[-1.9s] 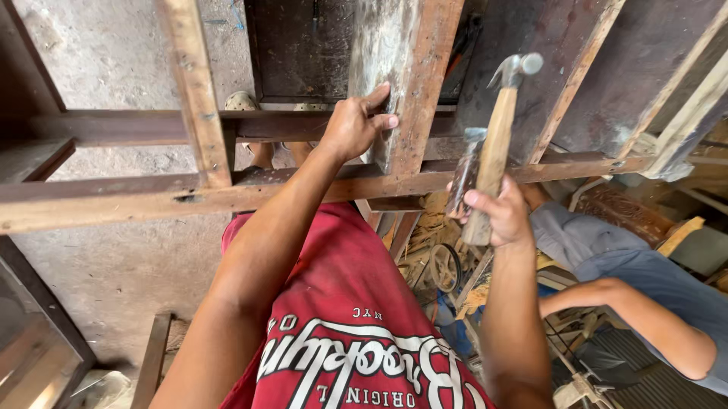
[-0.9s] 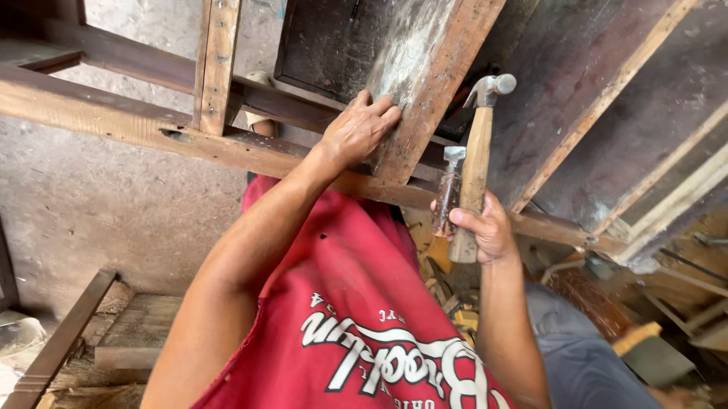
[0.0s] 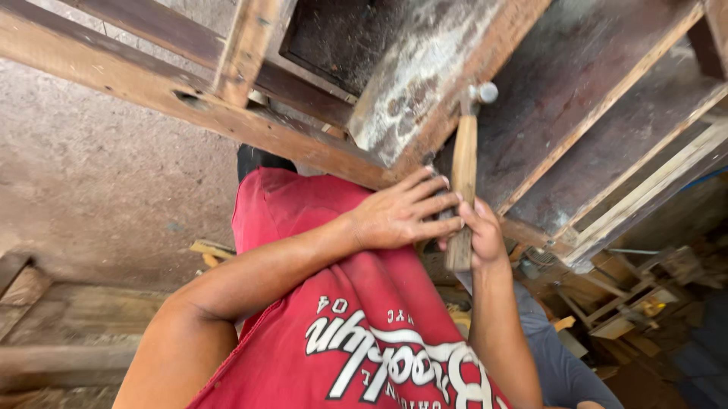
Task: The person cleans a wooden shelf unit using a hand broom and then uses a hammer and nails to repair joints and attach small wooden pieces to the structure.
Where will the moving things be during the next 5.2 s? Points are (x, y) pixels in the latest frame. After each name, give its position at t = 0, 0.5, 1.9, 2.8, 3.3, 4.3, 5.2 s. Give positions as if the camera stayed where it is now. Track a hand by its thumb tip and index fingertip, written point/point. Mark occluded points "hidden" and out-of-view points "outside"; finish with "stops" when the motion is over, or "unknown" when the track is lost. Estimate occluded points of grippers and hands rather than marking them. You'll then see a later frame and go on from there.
claw hammer with wooden handle: (464, 168) (482, 228) (585, 167) (578, 90) (640, 124) (548, 113) (570, 141)
chisel with dark brown handle: (441, 199) (425, 167) (492, 54) (481, 55) (472, 58) (470, 64) (442, 34)
left hand: (435, 235)/(458, 220) (450, 200)/(470, 187) (501, 84)/(515, 57) (487, 88)/(502, 63) (479, 97)/(491, 76) (476, 99)/(486, 80) (462, 50)/(456, 24)
right hand: (460, 206)/(448, 198) (452, 258)/(469, 228) (544, 195)/(567, 183) (580, 142)/(599, 90) (546, 156)/(576, 79) (542, 147)/(590, 62) (539, 167)/(589, 95)

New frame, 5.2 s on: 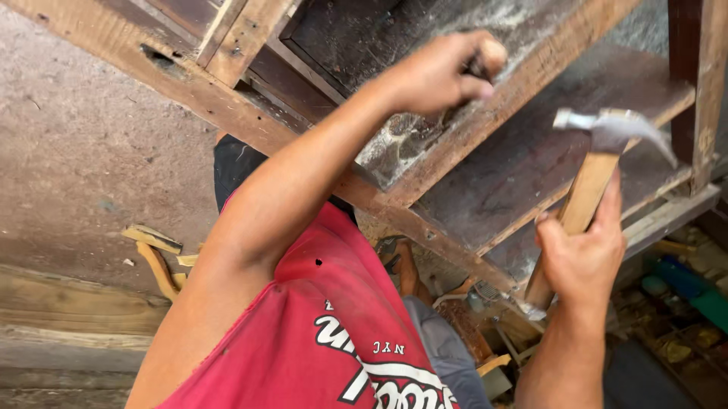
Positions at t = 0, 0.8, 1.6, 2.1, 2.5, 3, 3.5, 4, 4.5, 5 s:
claw hammer with wooden handle: (585, 195) (637, 174) (579, 174) (555, 158) (568, 184) (559, 202) (625, 194) (564, 201) (587, 201) (535, 206)
chisel with dark brown handle: (474, 68) (498, 104) (485, 110) (484, 100) (462, 105) (473, 98) (472, 124) (467, 130) (434, 61) (386, 117)
left hand: (492, 89)/(490, 61) (496, 129)/(506, 94) (491, 136)/(506, 106) (482, 136)/(495, 115) (466, 102)/(479, 82) (479, 117)/(482, 83) (469, 142)/(488, 109) (455, 144)/(477, 122) (440, 80)/(430, 55) (409, 117)/(392, 91)
right hand: (551, 214)/(609, 157) (594, 186)/(650, 139) (549, 192)/(606, 126) (548, 220)/(603, 163) (533, 195)/(590, 118) (526, 225)/(582, 166) (561, 212)/(623, 162) (545, 217)/(611, 167) (546, 217)/(630, 176) (507, 221)/(564, 163)

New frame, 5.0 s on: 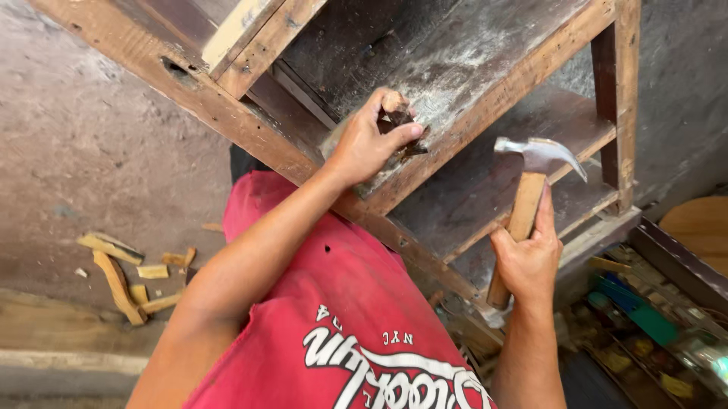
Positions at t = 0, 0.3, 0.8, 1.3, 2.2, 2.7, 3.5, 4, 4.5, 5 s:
claw hammer with wooden handle: (523, 210) (518, 189) (563, 123) (570, 80) (468, 145) (589, 158) (503, 183) (614, 155) (478, 152) (547, 147)
chisel with dark brown handle: (398, 119) (402, 120) (392, 102) (392, 109) (395, 109) (392, 118) (392, 97) (404, 107) (408, 104) (416, 102)
left hand: (420, 121)/(406, 97) (417, 131)/(394, 101) (410, 114)/(400, 87) (408, 134)/(407, 108) (406, 134)/(408, 106) (400, 138)/(404, 117) (408, 118)/(401, 86) (417, 127)/(412, 95) (419, 127)/(423, 97) (421, 126)/(428, 91)
right hand: (499, 222)/(550, 174) (491, 212)/(540, 157) (527, 154)/(586, 86) (539, 133)/(572, 56) (485, 177)/(499, 107) (511, 195)/(548, 139) (484, 205)/(518, 147) (527, 171)/(610, 112) (473, 179)/(503, 117) (506, 173)/(568, 102)

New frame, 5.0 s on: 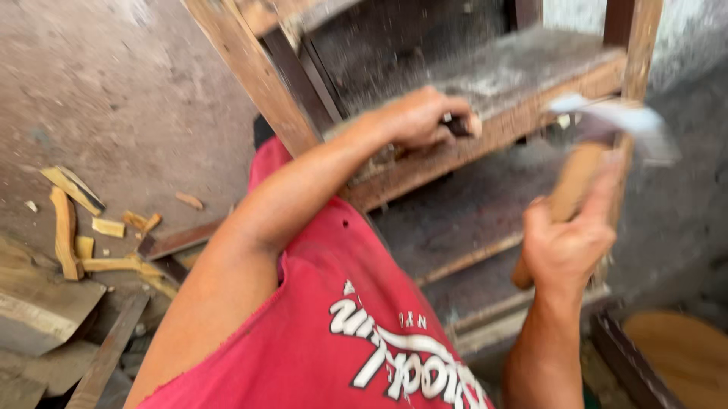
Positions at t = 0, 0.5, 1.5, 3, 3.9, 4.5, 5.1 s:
claw hammer with wooden handle: (573, 184) (565, 197) (635, 180) (515, 200) (570, 207) (567, 207) (527, 208)
chisel with dark brown handle: (454, 124) (430, 97) (441, 117) (419, 115) (425, 134) (423, 131) (410, 106)
left hand: (454, 146)/(467, 117) (434, 95)/(440, 67) (447, 137)/(457, 114) (432, 134)/(429, 111) (426, 146)/(436, 130) (423, 148)/(438, 136) (424, 126)/(427, 104)
right hand: (531, 200)/(599, 149) (532, 205)/(594, 161) (562, 192)/(648, 156) (494, 217)/(539, 173) (517, 203)/(591, 176) (530, 217)/(606, 193) (505, 224)/(568, 183)

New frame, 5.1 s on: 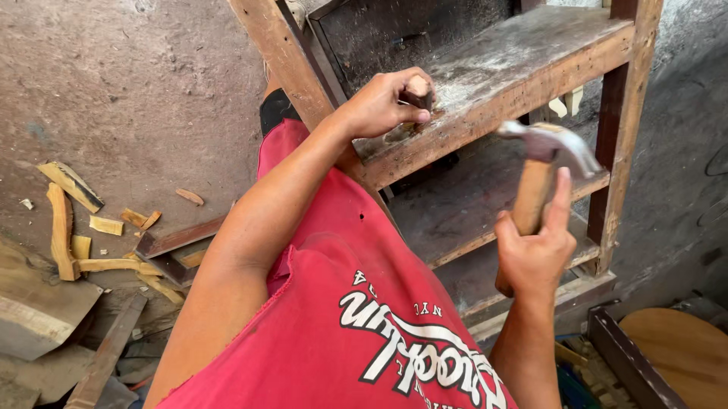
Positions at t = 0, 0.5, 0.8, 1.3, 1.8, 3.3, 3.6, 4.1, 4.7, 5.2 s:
claw hammer with wooden handle: (529, 199) (598, 160) (537, 144) (589, 205) (503, 181) (521, 195) (573, 185) (525, 207) (561, 199) (535, 196)
chisel with dark brown handle: (413, 100) (421, 104) (429, 110) (429, 123) (427, 116) (426, 126) (415, 102) (450, 123) (456, 142) (452, 132)
left hand: (427, 119)/(430, 97) (435, 124)/(436, 97) (434, 131)/(443, 109) (436, 142)/(438, 117) (425, 125)/(432, 110) (430, 142)/(431, 117) (422, 129)/(427, 109) (450, 126)/(457, 110) (470, 146)/(467, 133) (465, 141)/(463, 120)
right hand: (507, 215)/(569, 173) (551, 185)/(639, 147) (531, 171)/(575, 111) (558, 195)/(640, 173) (487, 204)/(521, 144) (511, 193)/(586, 173) (535, 197)/(611, 163) (503, 219)/(552, 179) (521, 208)/(570, 171) (518, 197)/(587, 170)

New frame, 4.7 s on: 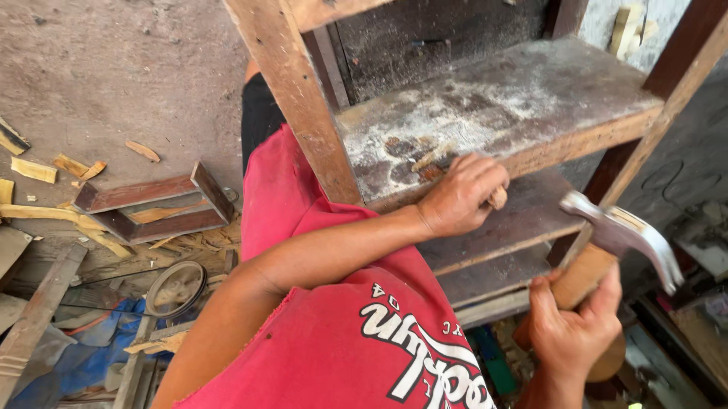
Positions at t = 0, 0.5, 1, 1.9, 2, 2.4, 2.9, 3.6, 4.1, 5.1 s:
claw hammer with wooden handle: (580, 278) (551, 263) (548, 267) (536, 251) (531, 253) (512, 250) (513, 227) (550, 187) (571, 167) (575, 134)
chisel with dark brown handle: (483, 191) (480, 177) (464, 178) (439, 120) (440, 119) (437, 120) (440, 158) (476, 89) (489, 111) (471, 119)
left hand: (496, 198)/(498, 187) (490, 189)/(496, 171) (476, 193)/(476, 178) (446, 151)/(444, 131) (449, 150)/(441, 130) (443, 142)/(441, 122) (434, 150)/(454, 148) (479, 108)/(488, 79) (498, 129)/(508, 109) (481, 138)/(481, 121)
right hand: (538, 276)/(594, 252) (533, 258)/(611, 255) (519, 265)/(572, 240) (515, 259)/(559, 235) (511, 261)/(553, 238) (495, 261)/(531, 237) (497, 240)/(530, 211) (533, 202)/(565, 159) (560, 182)/(578, 140) (564, 153)/(593, 103)

